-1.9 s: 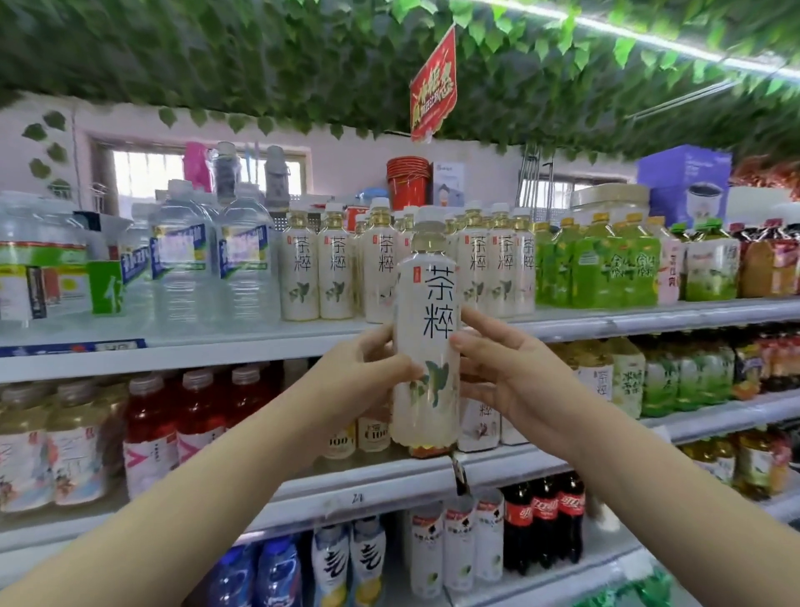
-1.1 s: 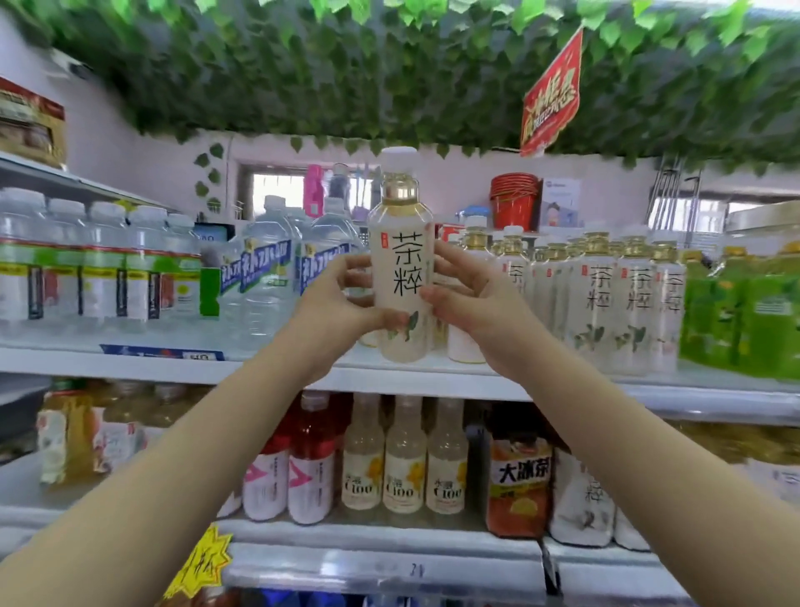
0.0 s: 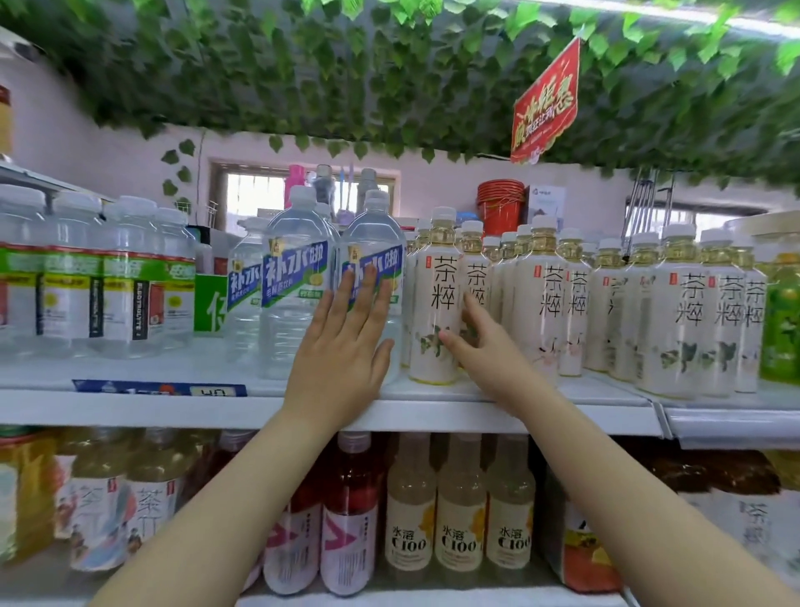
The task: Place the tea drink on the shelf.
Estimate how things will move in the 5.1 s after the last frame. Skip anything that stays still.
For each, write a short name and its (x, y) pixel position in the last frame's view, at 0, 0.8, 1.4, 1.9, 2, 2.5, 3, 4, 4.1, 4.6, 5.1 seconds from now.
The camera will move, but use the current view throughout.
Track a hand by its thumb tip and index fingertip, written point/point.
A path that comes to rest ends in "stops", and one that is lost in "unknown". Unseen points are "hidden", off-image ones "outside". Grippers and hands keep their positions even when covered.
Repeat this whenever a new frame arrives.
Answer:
left hand: (386, 336)/(379, 280) (386, 338)/(379, 282) (459, 600)/(428, 474) unknown
right hand: (439, 330)/(458, 283) (423, 334)/(456, 288) (620, 592)/(583, 513) unknown

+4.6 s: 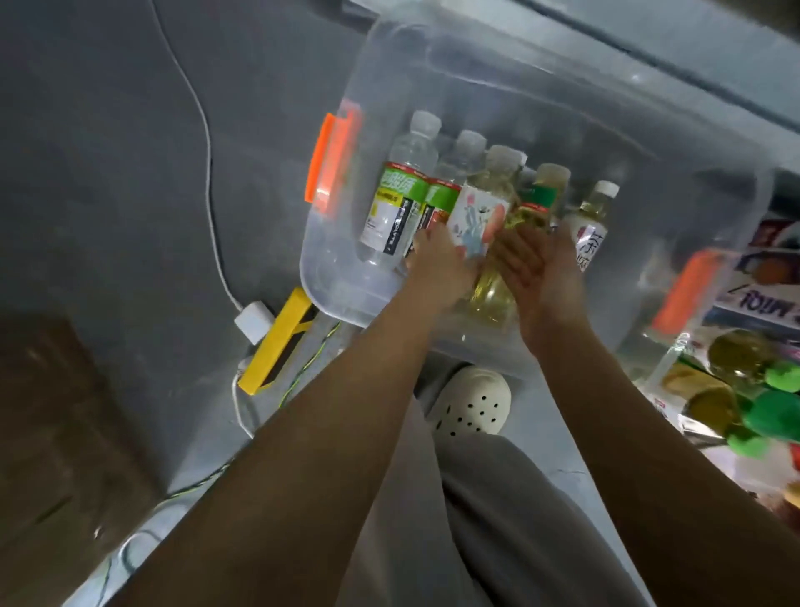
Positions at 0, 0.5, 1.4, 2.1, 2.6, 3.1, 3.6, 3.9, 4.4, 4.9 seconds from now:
Tea π bottle with colorful cartoon label: (479, 213) (562, 208) hidden hidden hidden hidden hidden hidden hidden hidden
left hand: (492, 258)/(456, 234) (648, 305)/(617, 316) unknown
right hand: (554, 224)/(510, 232) (592, 248)/(552, 201) unknown

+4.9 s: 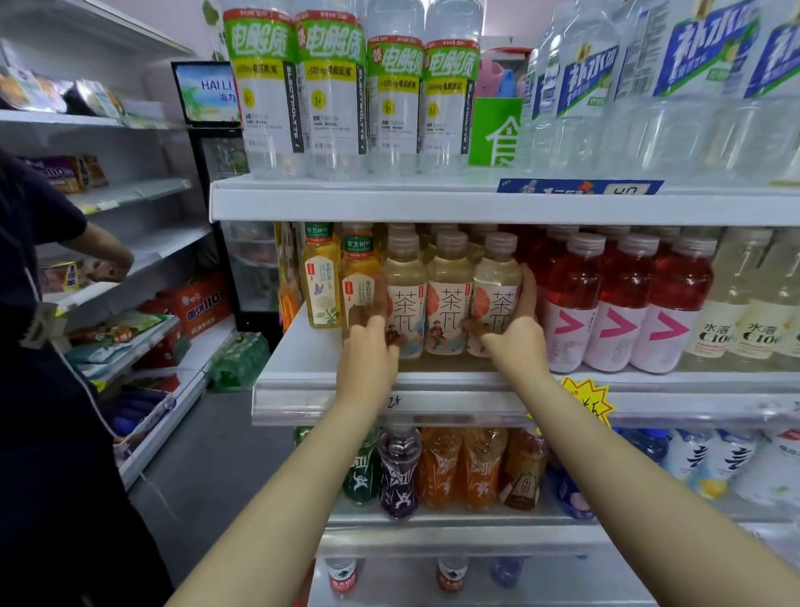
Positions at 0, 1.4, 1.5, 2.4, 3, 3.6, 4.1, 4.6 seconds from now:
left hand: (392, 338)/(384, 322) (520, 487)/(491, 440) (538, 525)/(513, 478) outside outside outside outside outside
right hand: (466, 324)/(530, 267) (602, 475)/(598, 451) (618, 515)/(610, 487) outside outside outside outside outside

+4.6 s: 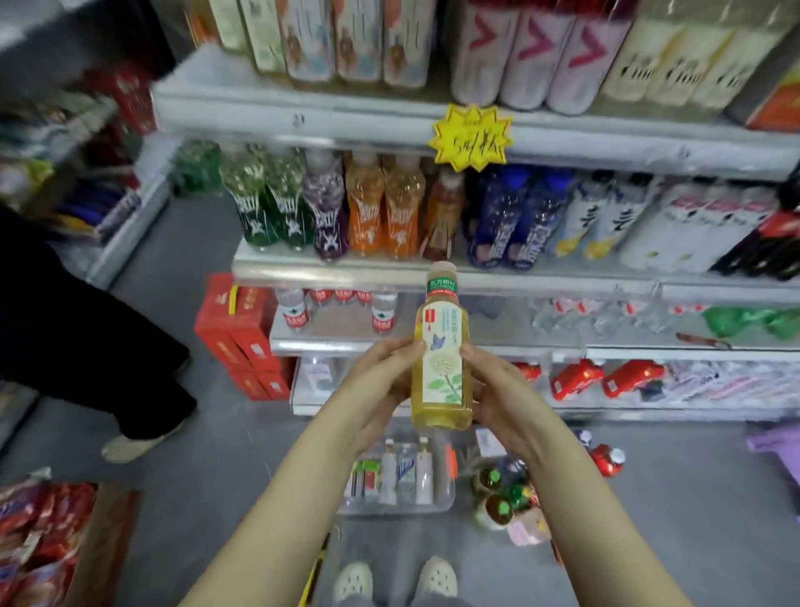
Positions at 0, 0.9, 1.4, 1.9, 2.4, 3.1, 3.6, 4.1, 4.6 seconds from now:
yellow tea bottle with green neck band: (441, 350) (607, 301) outside (349, 137) (158, 13) outside outside outside outside
left hand: (430, 347)/(430, 343) (592, 257)/(570, 272) outside/(727, 301) (332, 110)/(333, 129) (150, 3)/(161, 15) (191, 5)/outside (201, 1)/outside (220, 13)/outside (233, 21)/outside
right hand: (458, 351)/(436, 352) (648, 276)/(598, 298) outside/(776, 327) (379, 107)/(355, 140) outside (320, 66)/(324, 11) (319, 62)/outside (316, 61)/outside (315, 60)/outside

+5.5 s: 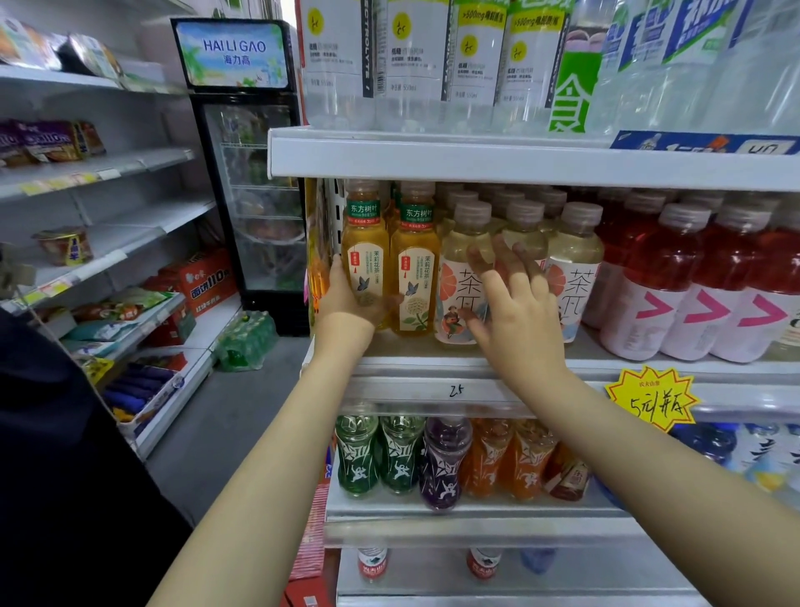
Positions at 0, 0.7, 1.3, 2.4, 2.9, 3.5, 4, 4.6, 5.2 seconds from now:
yellow tea bottle with green neck band: (365, 258) (366, 258) (386, 267) stops
left hand: (399, 294)/(344, 253) (392, 296)/(328, 260) (615, 497)/(595, 448) outside outside outside outside outside outside
right hand: (470, 327)/(484, 280) (469, 316)/(485, 266) (718, 501)/(701, 456) outside outside outside outside outside outside

